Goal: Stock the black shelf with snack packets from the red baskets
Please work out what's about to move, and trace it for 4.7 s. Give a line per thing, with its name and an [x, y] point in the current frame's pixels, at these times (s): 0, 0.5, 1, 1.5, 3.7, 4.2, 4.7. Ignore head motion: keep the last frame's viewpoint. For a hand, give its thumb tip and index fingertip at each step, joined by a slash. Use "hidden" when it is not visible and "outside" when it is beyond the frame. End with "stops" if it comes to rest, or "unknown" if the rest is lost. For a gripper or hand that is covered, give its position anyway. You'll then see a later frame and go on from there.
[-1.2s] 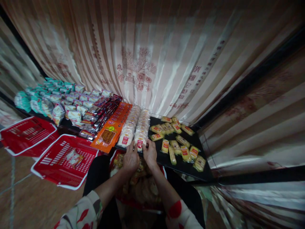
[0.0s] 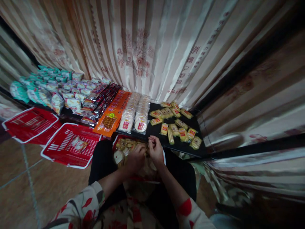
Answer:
white rice cracker packet with red label: hidden [151, 164] [154, 166] [152, 166] hidden hidden [148, 142]
empty red basket with white handles: [30, 123] [30, 123] [30, 123] [30, 123] [29, 122] [33, 124] [38, 126]
left hand: [142, 154]/[147, 151] [149, 172]/[150, 168] [150, 169]/[151, 164] [147, 163]/[148, 162] [41, 136]/[45, 134] unknown
right hand: [151, 141]/[150, 137] [160, 170]/[152, 159] [158, 168]/[153, 161] [156, 164]/[153, 160] unknown

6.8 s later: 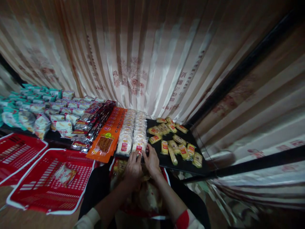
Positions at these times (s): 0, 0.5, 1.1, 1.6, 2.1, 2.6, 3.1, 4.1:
white rice cracker packet with red label: hidden hidden hidden [151, 199] [152, 182] [139, 165] [125, 147] [125, 145]
left hand: [138, 161]/[142, 153] [141, 181]/[145, 175] [146, 208]/[151, 205] [147, 195]/[151, 199] [144, 177]/[147, 177] [135, 170]/[136, 158] [126, 156]/[123, 146] [127, 150]/[125, 143]
right hand: [144, 150]/[146, 144] [152, 172]/[149, 169] [154, 207]/[148, 197] [156, 194]/[155, 199] [155, 186]/[153, 180] [142, 164]/[140, 161] [127, 148]/[128, 151] [137, 148]/[137, 141]

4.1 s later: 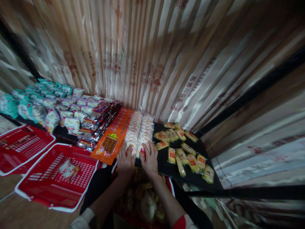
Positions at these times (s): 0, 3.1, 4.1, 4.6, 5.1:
white rice cracker packet with red label: hidden [149, 203] [150, 208] [145, 192] [146, 171]
left hand: [132, 154]/[131, 146] [142, 204]/[149, 199] [146, 203]/[149, 201] [138, 186]/[139, 179] [139, 170]/[139, 162]
right hand: [142, 153]/[143, 145] [150, 202]/[146, 195] [152, 212]/[148, 203] [148, 198]/[147, 193] [149, 173]/[148, 172]

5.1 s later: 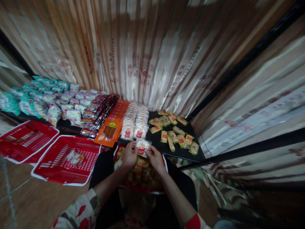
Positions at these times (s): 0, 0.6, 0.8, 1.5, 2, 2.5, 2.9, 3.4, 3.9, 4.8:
white rice cracker packet with red label: [142, 149] [140, 139] [140, 138] stops
white rice cracker packet with red label: [118, 165] [121, 164] [123, 163] [127, 162] [126, 169] [136, 171] [139, 165] [136, 159] [132, 157] [126, 135]
left hand: [136, 148]/[137, 143] [133, 145]/[135, 137] [131, 144]/[132, 137] [126, 172]/[124, 160] [124, 174]/[124, 165] [135, 175]/[139, 168] [137, 164]/[139, 158] [134, 158]/[132, 155] [128, 156]/[132, 151] [127, 140]/[126, 134]
right hand: [145, 150]/[145, 150] [144, 138]/[145, 140] [143, 139]/[145, 137] [137, 156]/[134, 153] [128, 172]/[124, 168] [140, 176]/[136, 165] [138, 167]/[137, 166] [139, 160]/[134, 158] [135, 158]/[136, 154] [131, 134]/[133, 129]

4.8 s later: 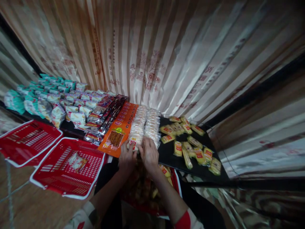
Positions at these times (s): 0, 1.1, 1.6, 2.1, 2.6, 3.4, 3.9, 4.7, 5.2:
white rice cracker packet with red label: [151, 141] [151, 147] [150, 146] [150, 146] [151, 147] stops
left hand: [135, 150]/[135, 144] [137, 149]/[139, 145] [136, 151]/[138, 146] [135, 156]/[139, 149] [136, 153]/[141, 146] [140, 143]/[144, 138] [136, 124]/[140, 121] [140, 104]/[141, 104] [141, 105]/[142, 104]
right hand: [141, 144]/[143, 139] [150, 150]/[151, 143] [151, 149]/[151, 143] [150, 150]/[151, 143] [154, 150]/[154, 142] [160, 145]/[159, 140] [163, 126]/[160, 123] [151, 105]/[149, 107] [148, 106]/[148, 107]

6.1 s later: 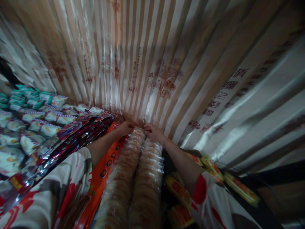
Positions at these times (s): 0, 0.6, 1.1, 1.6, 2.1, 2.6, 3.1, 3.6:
left hand: [131, 131]/[134, 130] [131, 130]/[134, 130] [130, 133]/[130, 135] [129, 134]/[131, 135] [129, 137]/[128, 137] [127, 141]/[130, 142] [128, 138]/[129, 137] [125, 146]/[126, 146]
right hand: [146, 132]/[143, 128] [142, 134]/[142, 134] [141, 134]/[141, 134] [142, 136]/[141, 136] [143, 139]/[141, 138] [140, 141]/[139, 141] [140, 142]/[139, 144] [139, 141]/[139, 141]

